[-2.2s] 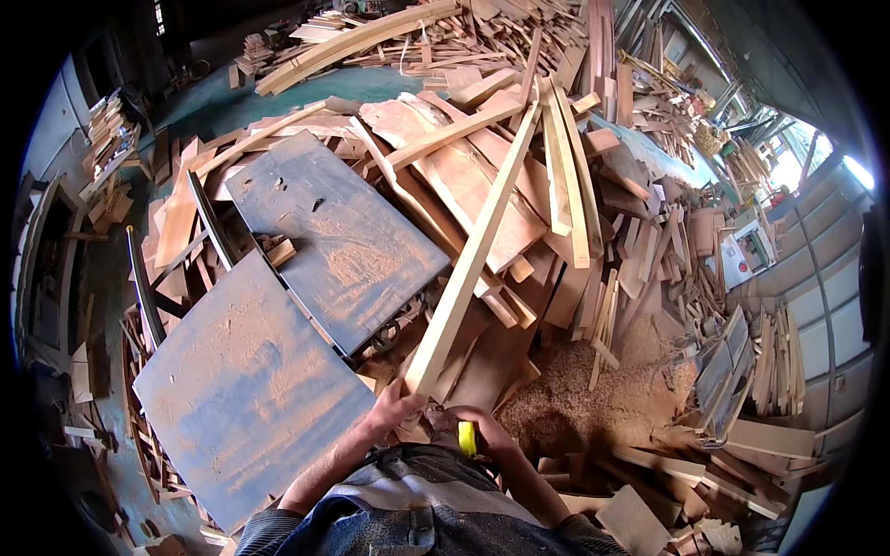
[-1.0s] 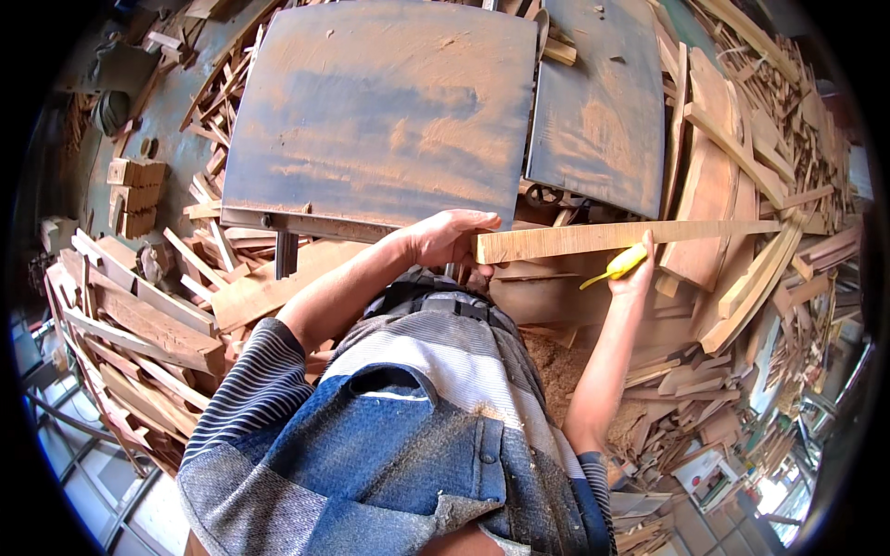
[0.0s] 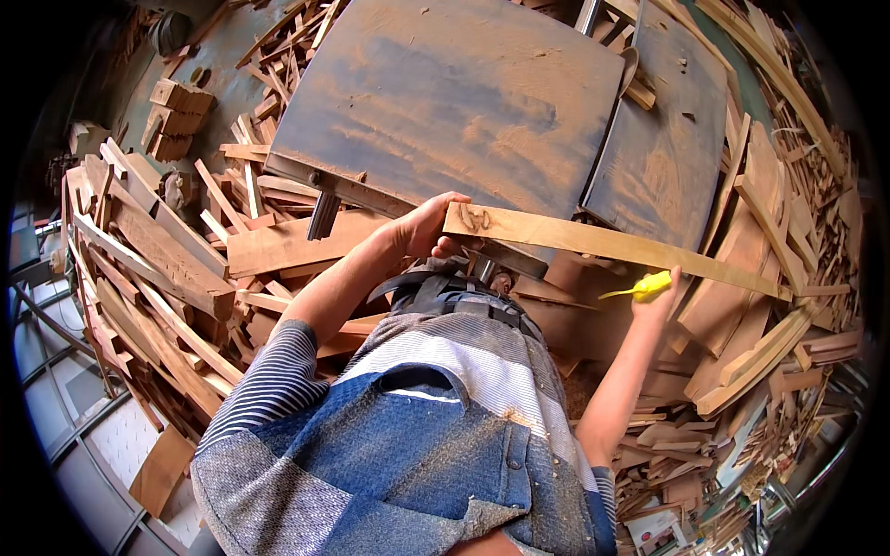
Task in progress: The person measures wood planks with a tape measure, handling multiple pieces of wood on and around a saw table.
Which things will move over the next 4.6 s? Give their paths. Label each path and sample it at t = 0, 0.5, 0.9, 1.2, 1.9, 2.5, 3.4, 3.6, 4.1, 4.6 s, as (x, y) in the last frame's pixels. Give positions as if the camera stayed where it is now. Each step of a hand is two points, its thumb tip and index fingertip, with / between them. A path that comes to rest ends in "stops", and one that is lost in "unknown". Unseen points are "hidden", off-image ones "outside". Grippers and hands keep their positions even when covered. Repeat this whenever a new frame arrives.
long pale wooden beam: (619, 246) (617, 228) (567, 200) (489, 174) (489, 167) (494, 180) (496, 207) (495, 191) (469, 178) (485, 185)
yellow tape measure: (651, 286) (575, 253) (533, 273) (591, 330) (556, 325) (563, 329) (625, 359) (637, 333) (621, 325) (522, 232)
left hand: (466, 197)/(487, 228) (455, 197)/(452, 156) (422, 181)/(433, 152) (298, 121)/(306, 101) (498, 187)/(502, 161) (505, 176)/(487, 179) (478, 215)/(469, 182) (477, 207)/(482, 168) (503, 192)/(501, 174) (537, 237)/(529, 206)
right hand: (678, 266)/(663, 267) (597, 225)/(587, 230) (542, 230)/(526, 229) (614, 310)/(592, 309) (569, 315)/(565, 305) (580, 320)/(573, 315) (663, 340)/(650, 334) (673, 311)/(662, 304) (649, 307)/(642, 308) (631, 275)/(628, 270)

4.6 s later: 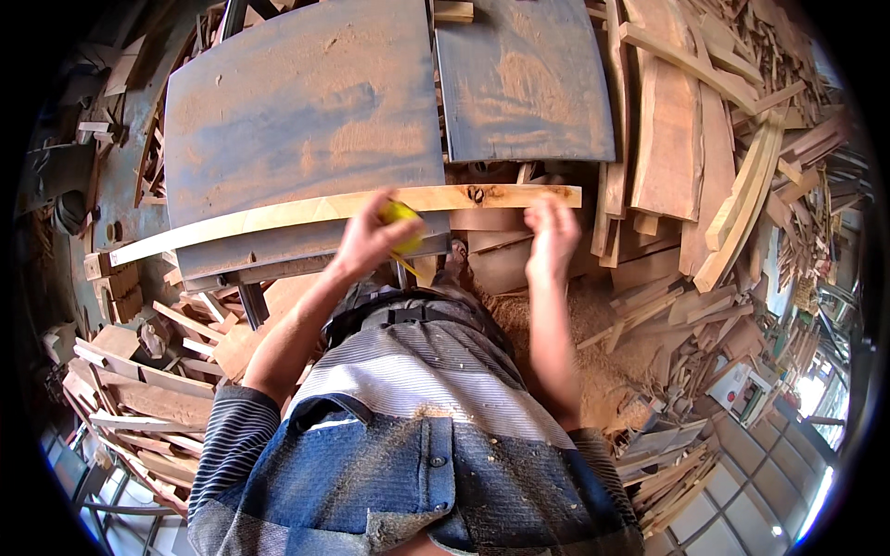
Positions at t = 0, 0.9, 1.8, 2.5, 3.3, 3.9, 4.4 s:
long pale wooden beam: (341, 207) (343, 220) (348, 277) (344, 282) (336, 198) stops
yellow tape measure: (400, 227) (285, 188) (294, 231) (292, 231) (440, 244) (460, 268) (556, 295)
left hand: (415, 225)/(398, 196) (285, 173)/(264, 177) (291, 218)/(271, 218) (291, 217)/(271, 217) (436, 241)/(426, 212) (429, 262)/(431, 253) (145, 255)/(149, 253)
right hand: (543, 200)/(540, 195) (578, 182)/(573, 185) (581, 230)/(574, 233) (580, 230)/(572, 234) (460, 221)/(427, 210) (454, 280)/(447, 246) (578, 279)/(572, 259)

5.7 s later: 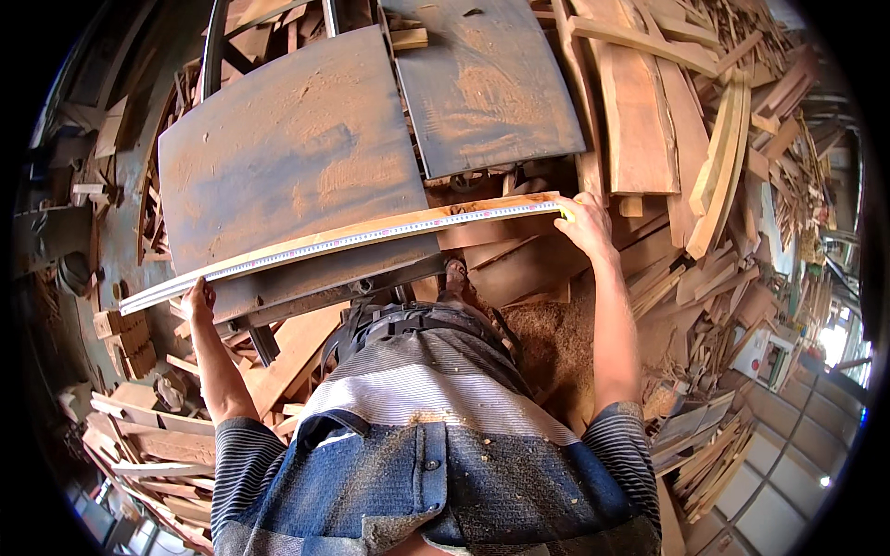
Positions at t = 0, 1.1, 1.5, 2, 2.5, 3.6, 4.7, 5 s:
long pale wooden beam: (341, 234) (341, 234) (338, 242) (354, 251) (354, 260) (295, 288) stops
yellow tape measure: (570, 211) (460, 286) (500, 304) (507, 348) (517, 341) (473, 263) (476, 272) (480, 271)
left hand: (200, 274)/(200, 281) (203, 261)/(221, 256) (448, 230)/(444, 199) (472, 222)/(472, 202) (482, 235)/(483, 210) (369, 276)/(357, 253) (382, 280)/(364, 256) (385, 278)/(369, 254)
right hand: (560, 225)/(559, 200) (454, 299)/(446, 262) (494, 298)/(496, 275) (524, 334)/(510, 332) (525, 331)/(512, 329) (459, 253)/(462, 240) (464, 245)/(474, 255) (468, 242)/(475, 252)

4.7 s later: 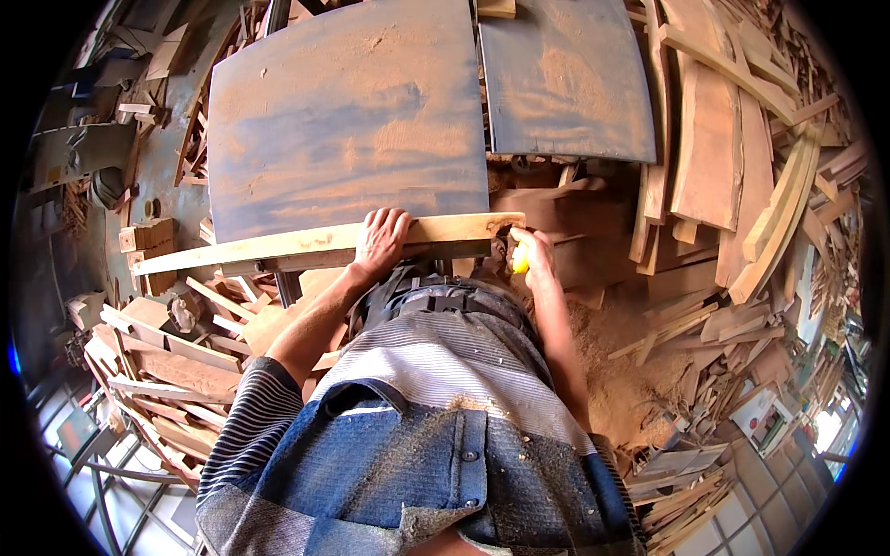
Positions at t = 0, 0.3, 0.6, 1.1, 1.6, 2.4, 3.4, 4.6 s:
long pale wooden beam: (328, 238) (331, 236) (330, 219) (331, 124) (320, 92) (318, 42) (293, 138) (287, 243)
yellow tape measure: (520, 259) (524, 258) (532, 264) hidden hidden (541, 344) (524, 208) (529, 246)
large grey sliding saw table: (350, 122) (349, 117) (349, 107) (358, 36) (343, 15) outside (340, 47) (350, 117)
left hand: (423, 244)/(409, 217) (426, 243)/(415, 216) (423, 223)/(412, 198) (426, 129)/(412, 103) (414, 89)/(399, 67) (412, 36)/(398, 15) (329, 106)/(293, 105) (249, 236)/(243, 252)
right hand: (514, 228)/(522, 240) (519, 226)/(524, 237) (530, 232)/(526, 237) (524, 308)/(521, 312) (532, 322)/(529, 333) (545, 315)/(543, 319) (508, 182)/(513, 172) (497, 223)/(509, 204)

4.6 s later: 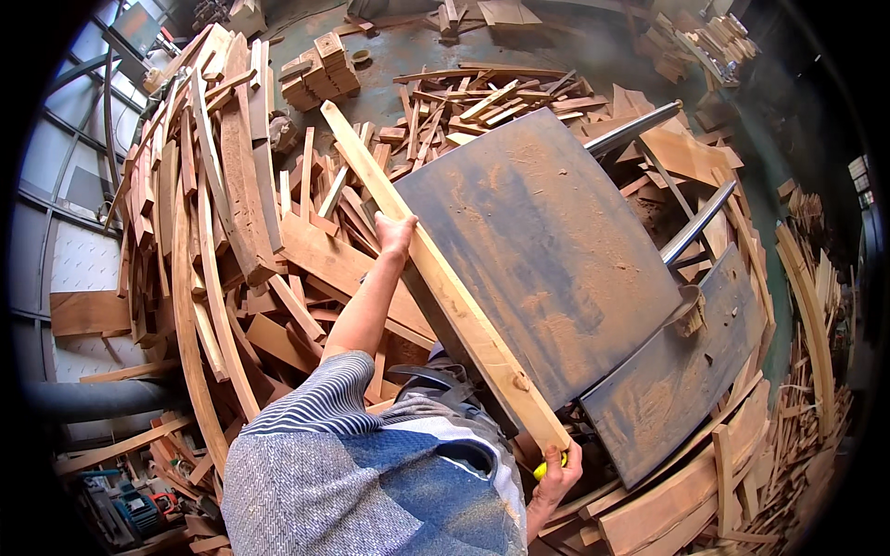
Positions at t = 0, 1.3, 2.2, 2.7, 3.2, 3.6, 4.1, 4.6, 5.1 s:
long pale wooden beam: (438, 274) (560, 248) (493, 301) (506, 311) (526, 341) (516, 341) (458, 306) stops
yellow tape measure: (545, 468) (578, 494) (540, 500) outside outside outside (520, 447) (521, 475) (547, 497)
left hand: (415, 218)/(395, 214) (782, 270)/(772, 204) (445, 226)/(470, 212) (475, 277)/(499, 257) (509, 309)/(506, 295) (492, 318)/(502, 300) (528, 418)/(516, 422) (535, 365)/(532, 361) (408, 165)/(415, 172)
right hand: (552, 444)/(561, 438) (594, 479)/(611, 468) (561, 502)/(566, 476) outside outside outside (529, 439)/(552, 421) (506, 472)/(519, 453) (543, 477)/(545, 485)

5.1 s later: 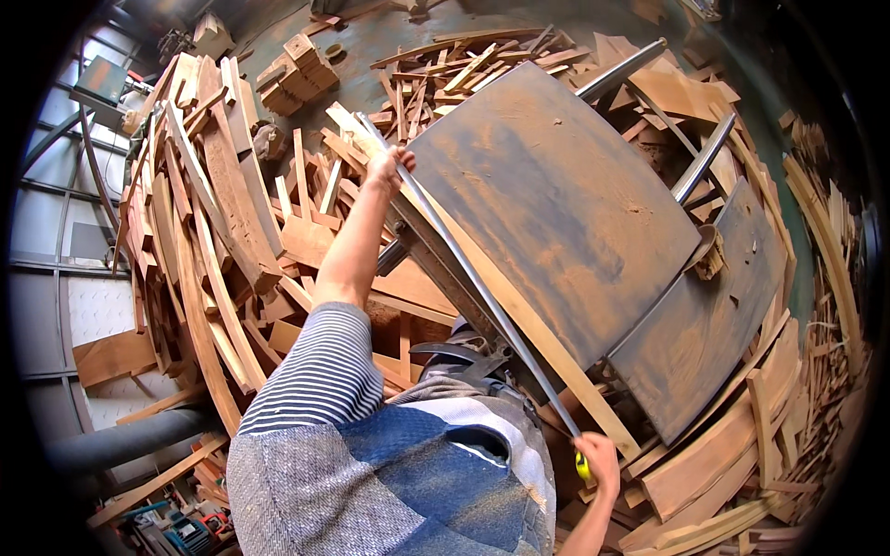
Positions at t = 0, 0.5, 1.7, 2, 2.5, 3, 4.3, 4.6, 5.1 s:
long pale wooden beam: (480, 264) (480, 264) (480, 264) (480, 264) (480, 264) (480, 264) (519, 338) (501, 318) (488, 302)
yellow tape measure: (584, 464) (556, 402) (607, 456) (609, 453) (595, 468) (507, 458) (531, 391) stops
left hand: (393, 144)/(401, 150) (403, 175)/(407, 177) (392, 166)/(393, 165) (390, 165)/(390, 165) (386, 167)/(386, 167) (427, 144)/(428, 151) (499, 347)/(527, 329) (474, 317)/(497, 292) (489, 332)/(508, 306)
right hand: (578, 443)/(581, 451) (552, 369)/(553, 372) (630, 443)/(629, 446) (629, 441)/(629, 446) (609, 455)/(613, 458) (525, 443)/(523, 440) (603, 455)/(604, 453) (590, 430)/(591, 428) (578, 417)/(579, 414)

